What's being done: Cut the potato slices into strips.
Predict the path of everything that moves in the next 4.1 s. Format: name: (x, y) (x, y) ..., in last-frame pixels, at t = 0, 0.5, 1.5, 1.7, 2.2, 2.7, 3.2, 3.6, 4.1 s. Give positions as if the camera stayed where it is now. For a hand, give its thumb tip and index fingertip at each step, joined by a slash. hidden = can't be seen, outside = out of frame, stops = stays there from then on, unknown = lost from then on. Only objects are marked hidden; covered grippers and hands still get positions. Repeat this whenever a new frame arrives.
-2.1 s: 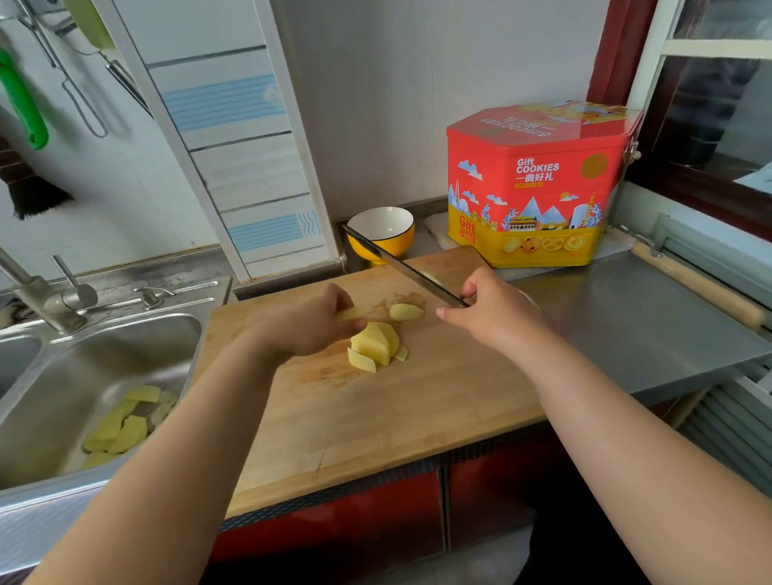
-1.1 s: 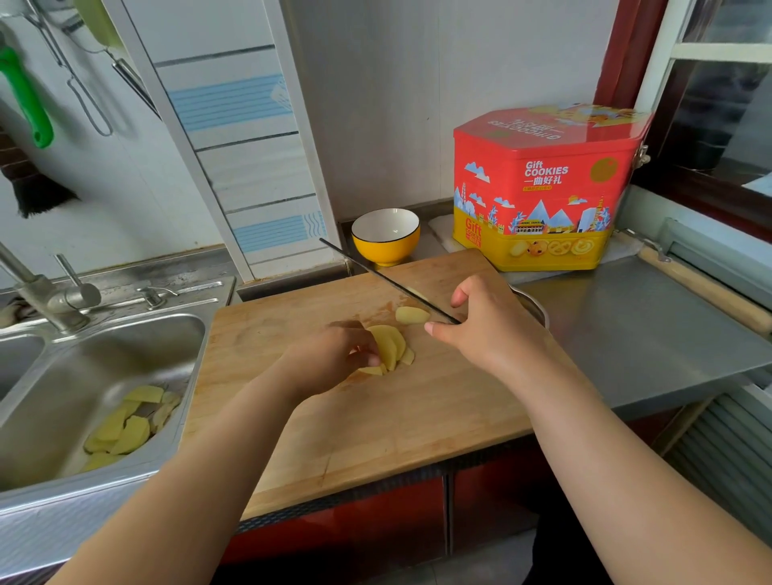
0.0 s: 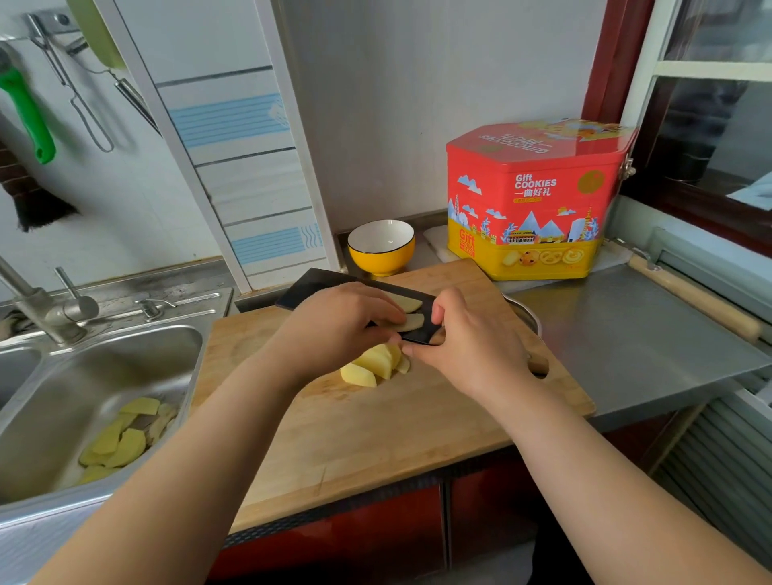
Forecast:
cleaver with wooden handle: (362, 292) (409, 332) (413, 281) (415, 283) (408, 295) (420, 284) (356, 323) (366, 335) (369, 331)
small stack of potato slices: (358, 375) (358, 375) (358, 375) (360, 371) (365, 364) (360, 371) (295, 390) (306, 383) (328, 378)
pair of thin potato slices: (407, 311) (406, 311) (364, 345) hidden hidden hidden hidden hidden hidden
left hand: (401, 329)/(410, 311) (392, 306)/(398, 302) (361, 336)/(366, 329) (354, 343)/(369, 338) (369, 378)/(380, 344) (364, 381)/(371, 349) (301, 427)/(307, 354) (314, 407)/(315, 345) (334, 398)/(316, 337)
right hand: (400, 340)/(438, 315) (403, 346)/(438, 316) (443, 304)/(474, 299) (446, 299)/(469, 298) (435, 305)/(464, 298) (446, 297)/(462, 301) (381, 314)/(387, 326) (392, 348)/(391, 337) (401, 352)/(404, 345)

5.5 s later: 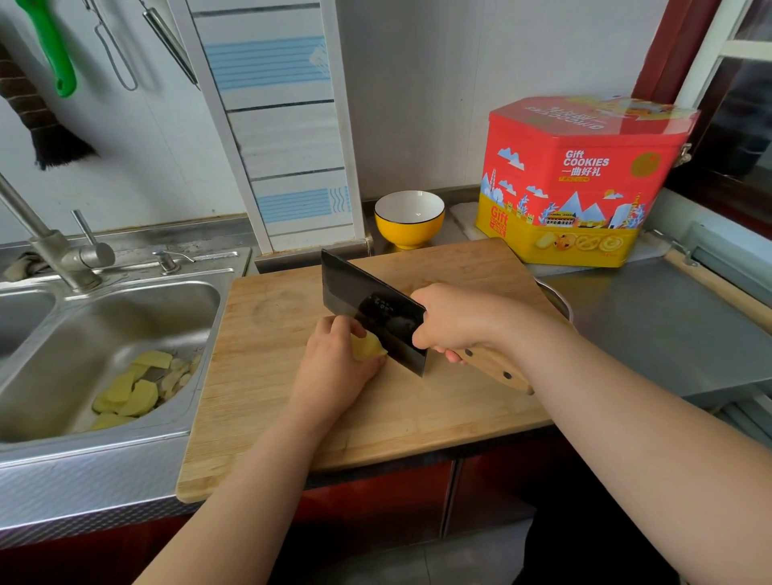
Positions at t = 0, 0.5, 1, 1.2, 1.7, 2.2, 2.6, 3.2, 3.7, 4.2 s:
cleaver with wooden handle: (375, 310) (374, 310) (359, 293) (357, 296) (354, 299) (351, 292) (346, 298) (355, 295) (343, 297) (337, 305)
left hand: (385, 353)/(364, 330) (364, 340)/(365, 340) (361, 334)/(365, 336) (361, 335)/(365, 335) (357, 340)/(362, 340) (358, 338)/(361, 338) (357, 340)/(359, 340) (358, 342)/(359, 342) stops
right hand: (418, 335)/(407, 318) (420, 332)/(415, 326) (412, 314)/(405, 310) (408, 314)/(404, 314) (405, 327)/(411, 328) (402, 311)/(406, 309) (402, 316)/(409, 329) (404, 318)/(409, 315) (398, 317)/(405, 324) (390, 328)/(396, 327)

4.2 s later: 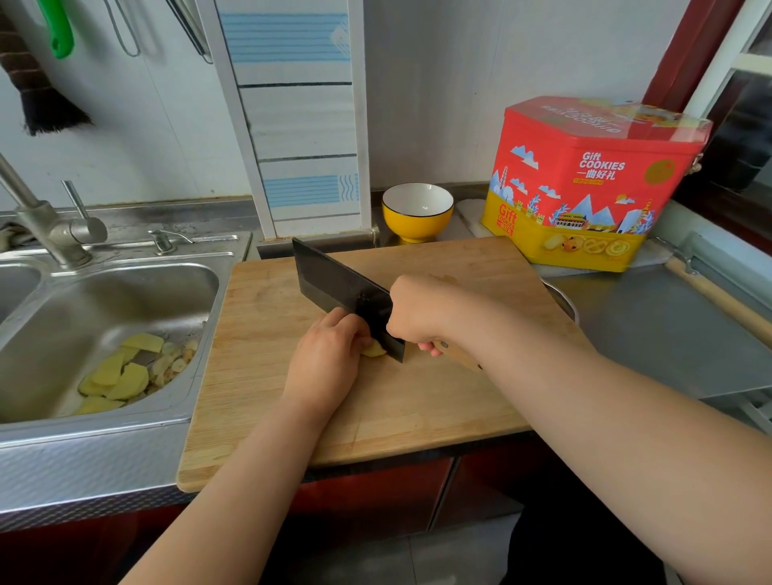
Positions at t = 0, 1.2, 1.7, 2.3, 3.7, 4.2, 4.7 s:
cleaver with wooden handle: (347, 296) (351, 295) (359, 288) (343, 300) (348, 298) (359, 308) (341, 323)
left hand: (362, 338)/(363, 338) (361, 338)/(366, 340) (359, 344)/(360, 345) (357, 344)/(360, 346) (357, 348)/(357, 349) (345, 274)/(345, 276) (396, 263)/(369, 312)
right hand: (402, 322)/(406, 321) (405, 318)/(410, 328) (406, 318)/(416, 320) (396, 324)/(397, 319) (391, 331)/(399, 333) (384, 321)/(395, 328) (358, 329)/(374, 322)

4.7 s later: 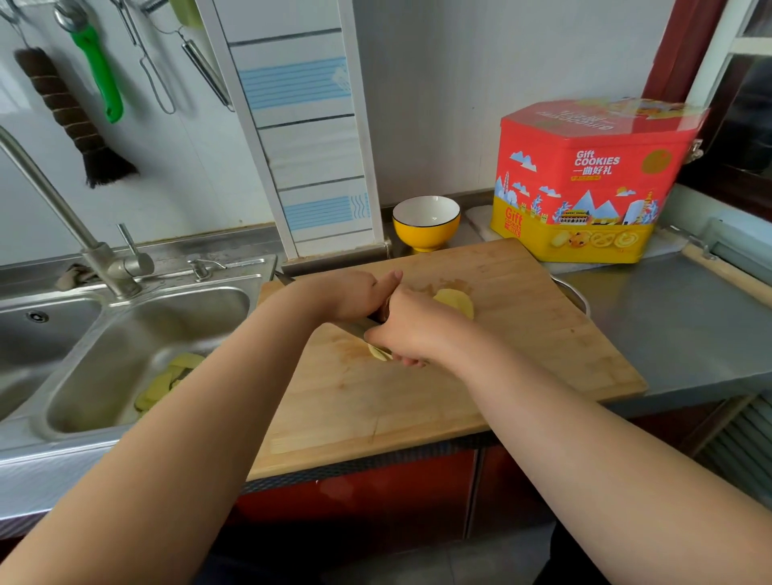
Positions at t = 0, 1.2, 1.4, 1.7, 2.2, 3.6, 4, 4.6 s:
cleaver with wooden handle: (356, 327) (371, 272) (357, 288) (381, 272) (418, 275) (393, 298) (388, 294) (394, 287)
left hand: (401, 268)/(381, 315) (356, 310)/(346, 300) (376, 348)/(367, 324) (372, 366)/(394, 312) (381, 358)/(398, 328) (410, 360)/(387, 339) (410, 360)/(391, 342) (411, 341)/(396, 338)
right hand: (370, 331)/(387, 324) (401, 312)/(412, 301) (397, 332)/(408, 307) (409, 314)/(424, 299) (446, 299)/(449, 281) (427, 316)/(426, 287) (429, 312)/(424, 282) (431, 307)/(429, 294)

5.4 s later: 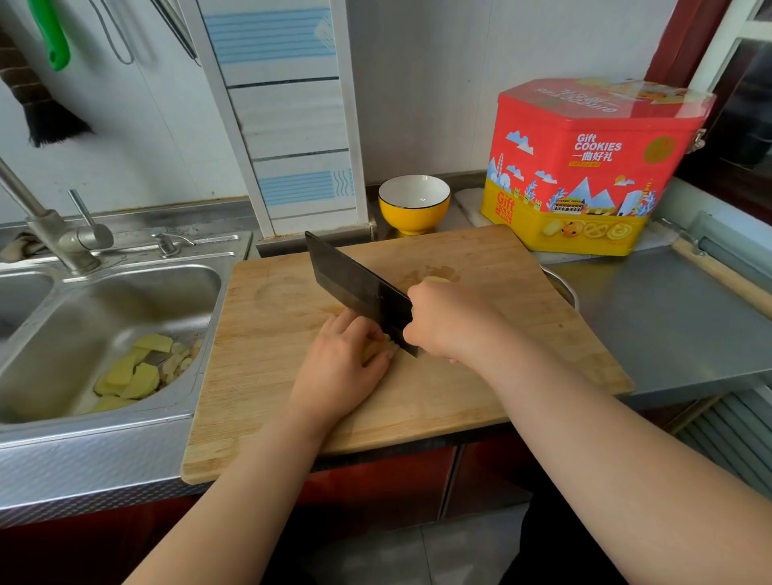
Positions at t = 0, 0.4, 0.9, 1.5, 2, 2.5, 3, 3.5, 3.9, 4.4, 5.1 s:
cleaver with wooden handle: (363, 291) (369, 280) (361, 300) (357, 287) (358, 301) (363, 292) (352, 303) (360, 297) (350, 310) (358, 297) (340, 309)
small stack of potato slices: (378, 347) (382, 345) (375, 351) (376, 349) (371, 356) (383, 352) (376, 355) (368, 359) (362, 362) (371, 357) (356, 368)
left hand: (390, 350)/(378, 338) (387, 351)/(376, 339) (384, 351)/(377, 338) (380, 350)/(375, 345) (377, 353)/(375, 349) (377, 347)/(374, 347) (374, 353)/(369, 350) (372, 353)/(368, 350) (370, 354)/(368, 353) (369, 352)/(366, 350) (365, 358)/(358, 358)
right hand: (419, 322)/(412, 309) (418, 313)/(418, 303) (418, 323)/(410, 309) (411, 309)/(414, 312) (410, 326)/(409, 316) (413, 318)/(412, 316) (403, 332)/(404, 326) (408, 320)/(410, 314) (406, 335)/(407, 335) (407, 323)/(407, 315) (392, 337)/(396, 341)

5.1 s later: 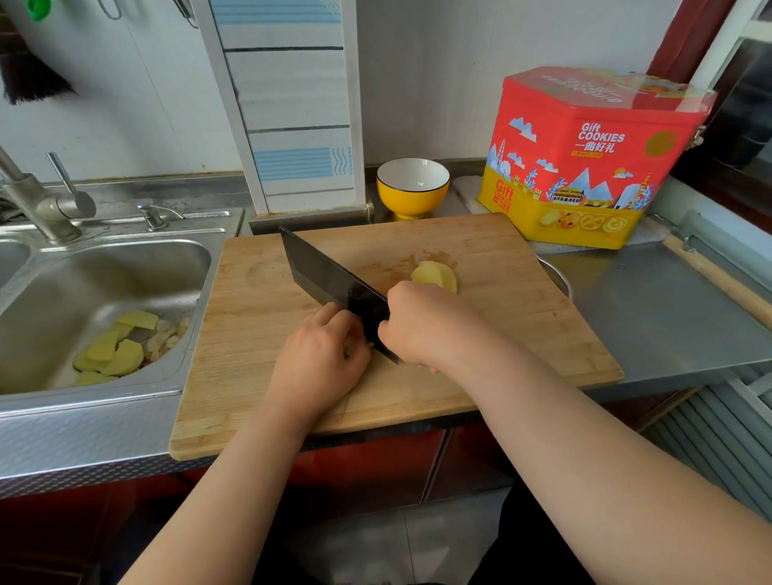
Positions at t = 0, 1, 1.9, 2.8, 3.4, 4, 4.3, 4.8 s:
cleaver with wooden handle: (338, 288) (334, 287) (340, 280) (332, 282) (321, 292) (367, 250) (391, 234) (404, 217)
small stack of potato slices: (351, 349) (348, 350) (358, 349) (358, 352) (380, 363) (382, 331) stops
left hand: (361, 339)/(354, 339) (354, 344)/(350, 342) (349, 347)/(346, 348) (343, 347)/(340, 349) (341, 353)/(338, 351) (333, 342)/(348, 303) (347, 340)/(360, 315) (352, 332)/(361, 314)
right hand: (390, 318)/(394, 323) (387, 315)/(397, 323) (390, 308)/(392, 291) (384, 310)/(387, 313) (373, 320)/(381, 322) (404, 295)/(411, 300) (426, 276)/(429, 271) (438, 264)/(442, 266)

